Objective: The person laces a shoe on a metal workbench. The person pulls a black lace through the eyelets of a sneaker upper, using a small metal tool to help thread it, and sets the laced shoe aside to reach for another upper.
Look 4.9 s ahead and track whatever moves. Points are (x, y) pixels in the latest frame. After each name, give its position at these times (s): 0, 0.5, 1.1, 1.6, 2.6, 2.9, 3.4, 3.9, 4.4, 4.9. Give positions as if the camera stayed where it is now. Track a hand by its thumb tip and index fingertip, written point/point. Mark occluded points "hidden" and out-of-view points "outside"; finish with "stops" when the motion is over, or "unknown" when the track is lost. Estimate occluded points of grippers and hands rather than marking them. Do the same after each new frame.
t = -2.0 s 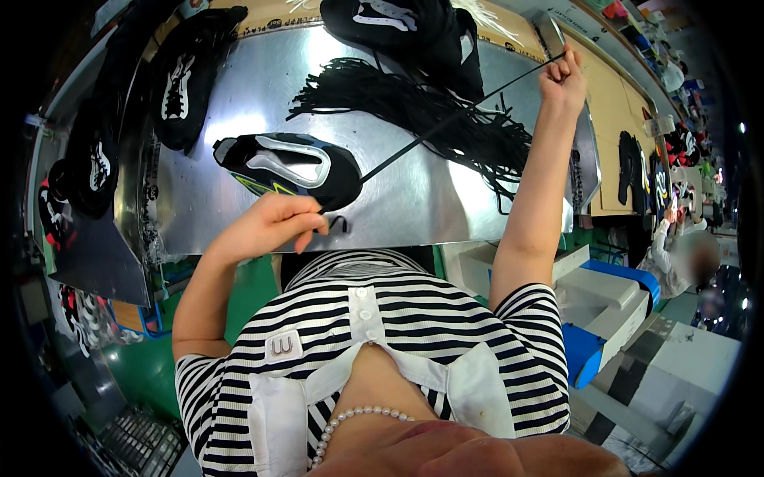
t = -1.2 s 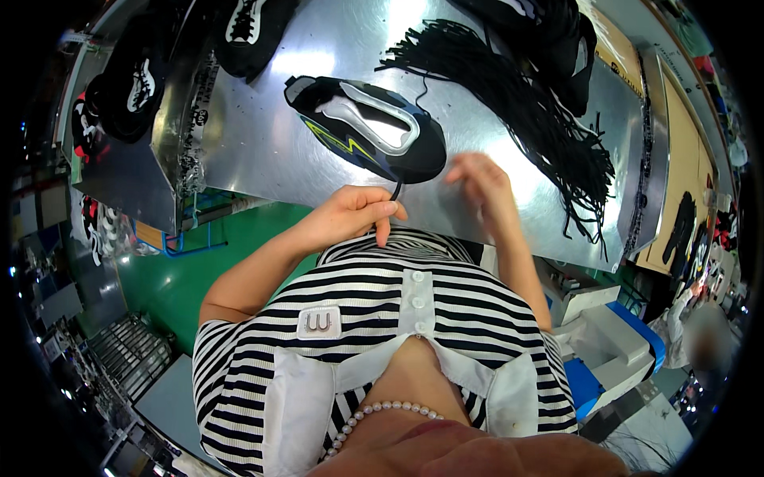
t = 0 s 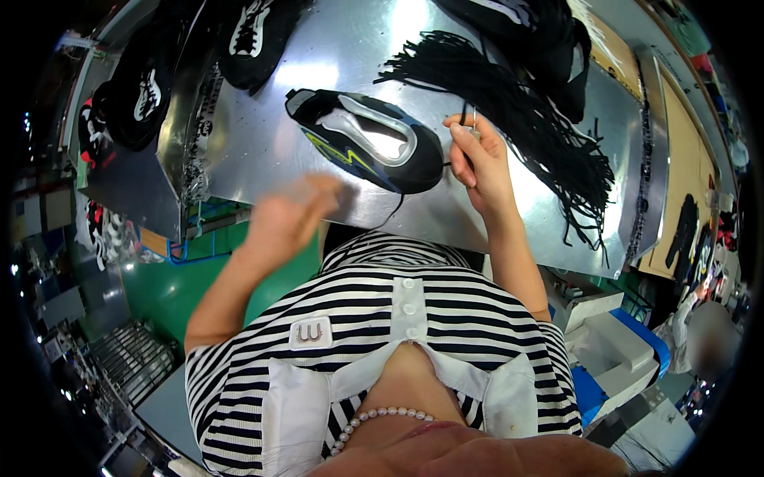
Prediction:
black and blue sneaker upper with yellow lightning mark: (366, 140) (362, 165) (388, 124) (388, 125) (384, 143) (379, 128) (384, 110) (382, 53) (394, 137) (398, 133)
black shoelace: (449, 163) (407, 205) (414, 190) (413, 180) (410, 200) (391, 180) (395, 173) (410, 130) (462, 210) (436, 189)
small metal lacing tool: (473, 129) (429, 150) (449, 143) (440, 142) (479, 142) (490, 142) (496, 100) (430, 206) (500, 203) (464, 130)
left hand: (329, 206)/(336, 189) (385, 115)/(381, 147) (411, 132)/(416, 138) (412, 132)/(417, 132) (426, 157)/(428, 144) (390, 131)/(397, 134) (386, 131)/(388, 117) (375, 68)/(378, 50) (390, 149)/(393, 136) (416, 155)/(413, 145)
right hand: (451, 128)/(444, 129) (408, 145)/(403, 147) (429, 140)/(421, 147) (439, 147)/(438, 140) (431, 145)/(443, 129) (461, 151)/(479, 123) (471, 98)/(478, 89) (403, 217)/(418, 223) (474, 211)/(471, 202) (435, 132)/(433, 124)

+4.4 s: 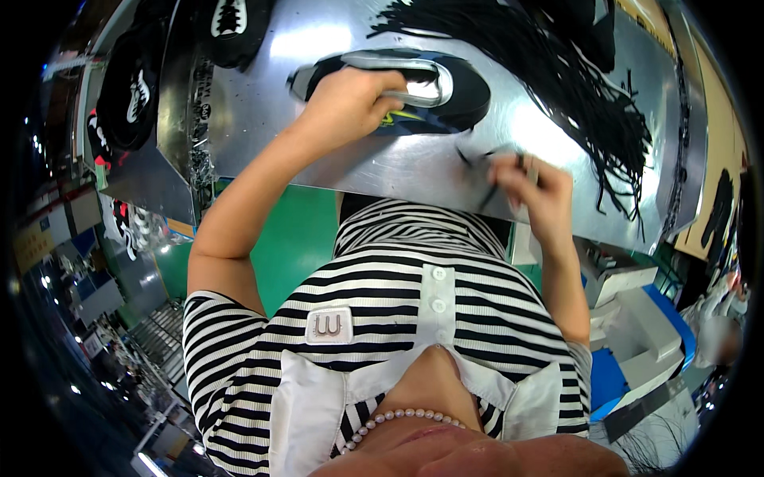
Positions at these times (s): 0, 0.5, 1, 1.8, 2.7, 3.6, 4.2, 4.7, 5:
black and blue sneaker upper with yellow lightning mark: (400, 92) (404, 87) (411, 97) (406, 95) (414, 96) (447, 86) (455, 87) (440, 84) (444, 103)
black shoelace: (483, 173) (453, 149) (435, 132) (448, 128) (463, 147) (309, 48) (485, 139) (481, 118) (482, 122)
small metal lacing tool: (526, 167) (482, 81) (453, 126) (466, 135) (521, 105) (560, 113) (553, 108) (511, 86) (495, 96)
left hand: (397, 105)/(401, 91) (429, 112)/(425, 100) (430, 105)/(417, 99) (417, 120)/(426, 109) (432, 112)/(434, 114) (217, 48)/(214, 47) (437, 84)/(435, 75) (429, 78)/(414, 65) (476, 70)/(461, 92)
right hand: (497, 175)/(493, 165) (447, 84)/(445, 75) (455, 132)/(461, 129) (464, 142)/(477, 124) (484, 98)/(510, 90) (531, 102)/(543, 101) (528, 94)/(550, 98) (485, 78)/(484, 68) (471, 88)/(487, 74)

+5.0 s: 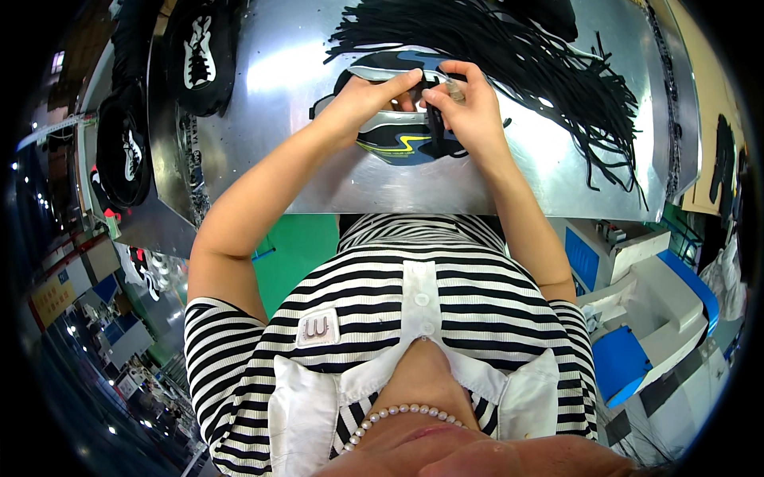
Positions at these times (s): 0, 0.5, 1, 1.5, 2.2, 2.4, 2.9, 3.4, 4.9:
black shoelace: (436, 125) (431, 130) (455, 145) (447, 146) (444, 126) (437, 114) (438, 103) (441, 101) (458, 187)
small metal lacing tool: (454, 92) (449, 97) (441, 83) (433, 71) (439, 108) (440, 120) (432, 134) (435, 136) (437, 145)
left hand: (422, 74)/(416, 98) (420, 90)/(411, 85) (427, 109)/(429, 111) (418, 105)/(415, 92) (402, 129)/(400, 123) (401, 124)/(397, 107) (405, 128)/(403, 112) (409, 127)/(406, 110) (401, 173)/(405, 167)
right hand: (427, 91)/(442, 71) (441, 101)/(449, 92) (441, 98)/(453, 81) (433, 76)/(429, 67) (469, 61)/(476, 40) (445, 125)/(442, 110) (434, 142)/(436, 134) (437, 143)/(441, 135) (423, 157)/(412, 141)

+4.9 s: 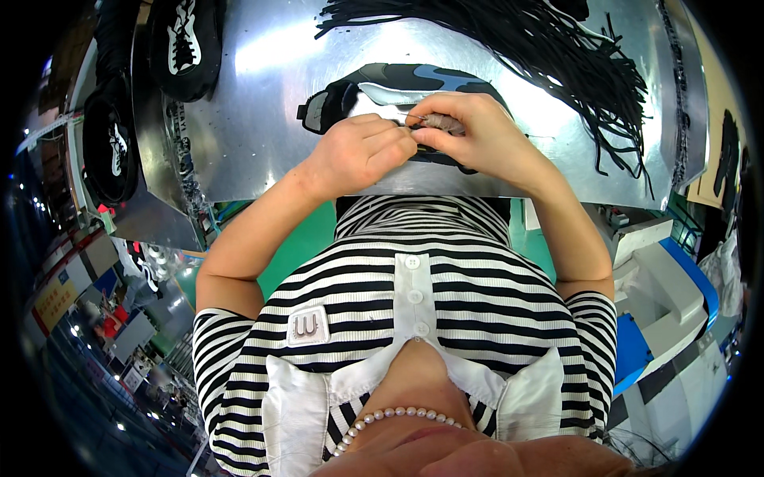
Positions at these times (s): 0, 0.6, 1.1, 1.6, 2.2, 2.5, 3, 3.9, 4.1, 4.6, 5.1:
black and blue sneaker upper with yellow lightning mark: (403, 103) (408, 109) (409, 110) (411, 123) (404, 124) (404, 122) (409, 101) (410, 85) (416, 79) (369, 43) (388, 66)
black shoelace: (463, 168) (426, 143) (429, 130) (447, 136) (441, 138) (438, 135) (442, 97) (427, 79) (440, 74) (406, 58) (412, 95)
small metal lacing tool: (439, 123) (447, 128) (453, 131) (461, 95) (441, 107) (431, 108) (442, 107) (460, 106) (473, 103) (462, 127) (452, 152)
left hand: (401, 153)/(405, 147) (404, 153)/(409, 145) (404, 153)/(410, 142) (414, 126)/(399, 72) (411, 112)/(404, 80) (406, 109)/(402, 74) (392, 88)/(392, 50) (401, 120)/(403, 90) (415, 94)/(419, 73) (376, 61)/(367, 45) (392, 80)/(389, 64)
right hand: (424, 135)/(412, 118) (437, 139)/(431, 128) (432, 146)/(434, 131) (430, 98)/(430, 90) (445, 114)/(445, 104) (435, 116)/(442, 104) (468, 89)/(466, 74) (446, 112)/(456, 106) (452, 110)/(456, 96) (465, 121)/(462, 111) (425, 161)/(423, 153)

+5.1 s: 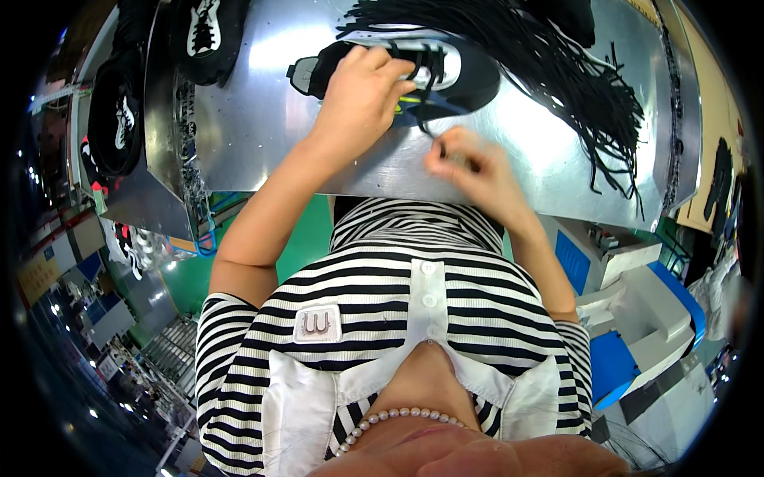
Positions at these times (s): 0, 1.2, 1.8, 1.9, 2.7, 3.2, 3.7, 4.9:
black and blue sneaker upper with yellow lightning mark: (408, 72) (414, 74) (410, 91) (412, 88) (426, 109) (404, 116) (400, 115) (400, 109)
black shoelace: (426, 101) (435, 73) (433, 96) (431, 110) (477, 92) (435, 116) (427, 111) (420, 119)
small metal lacing tool: (458, 160) (449, 106) (516, 112) (437, 90) (455, 90) (465, 90) (452, 79) hidden
left hand: (410, 85)/(409, 70) (424, 93)/(412, 76) (416, 117)/(412, 110) (419, 122)/(419, 114) (424, 133)/(425, 124) (403, 80)/(390, 53) (414, 95)/(397, 71) (405, 103)/(408, 67)
right hand: (433, 166)/(431, 158) (448, 111)/(455, 106) (495, 111)/(498, 96) (453, 106)/(446, 88) (601, 13)/outside (436, 107)/(433, 99) (429, 85)/(428, 76) (431, 102)/(436, 89)

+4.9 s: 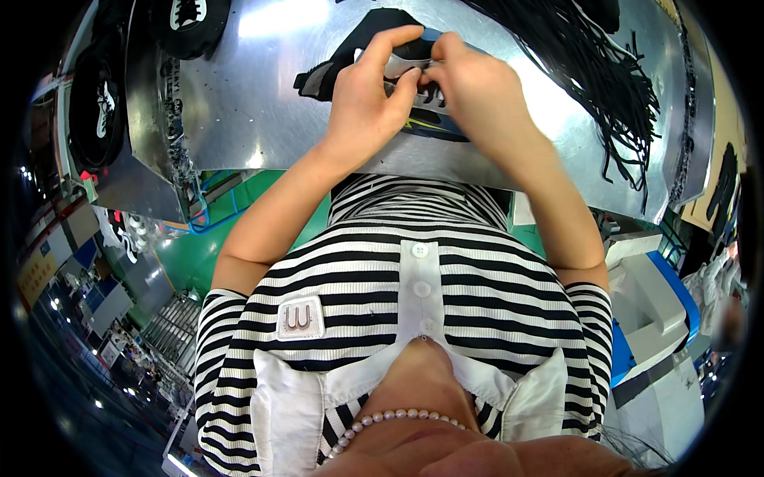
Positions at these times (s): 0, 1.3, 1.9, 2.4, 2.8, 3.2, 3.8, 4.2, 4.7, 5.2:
black and blue sneaker upper with yellow lightning mark: (406, 81) (411, 81) (417, 79) (434, 69) (432, 67) (427, 76) (428, 69) (429, 68) (431, 66) (429, 92)
black shoelace: (427, 93) (431, 71) (430, 67) (444, 79) (447, 68) (446, 54) (445, 56) (451, 53) (455, 63) (460, 91)
small metal lacing tool: hidden (447, 79) (459, 59) (462, 165) (495, 130) (480, 82) (478, 79) (464, 90) (477, 70) (489, 52)
left hand: (411, 75)/(415, 36) (415, 60)/(417, 40) (416, 51)/(415, 32) (428, 28)/(422, 14) (415, 63)/(402, 17) (414, 87)/(418, 63) (426, 92)/(422, 67) (428, 88)/(419, 66) (441, 119)/(450, 92) (428, 126)/(431, 107)
right hand: (440, 75)/(446, 61) (446, 79)/(438, 63) (448, 62)/(448, 50) (437, 144)/(436, 140) (457, 120)/(457, 111) (445, 77)/(445, 81) (447, 66)/(452, 65) (457, 97)/(470, 88) (453, 100)/(460, 103) (476, 56)/(475, 47)

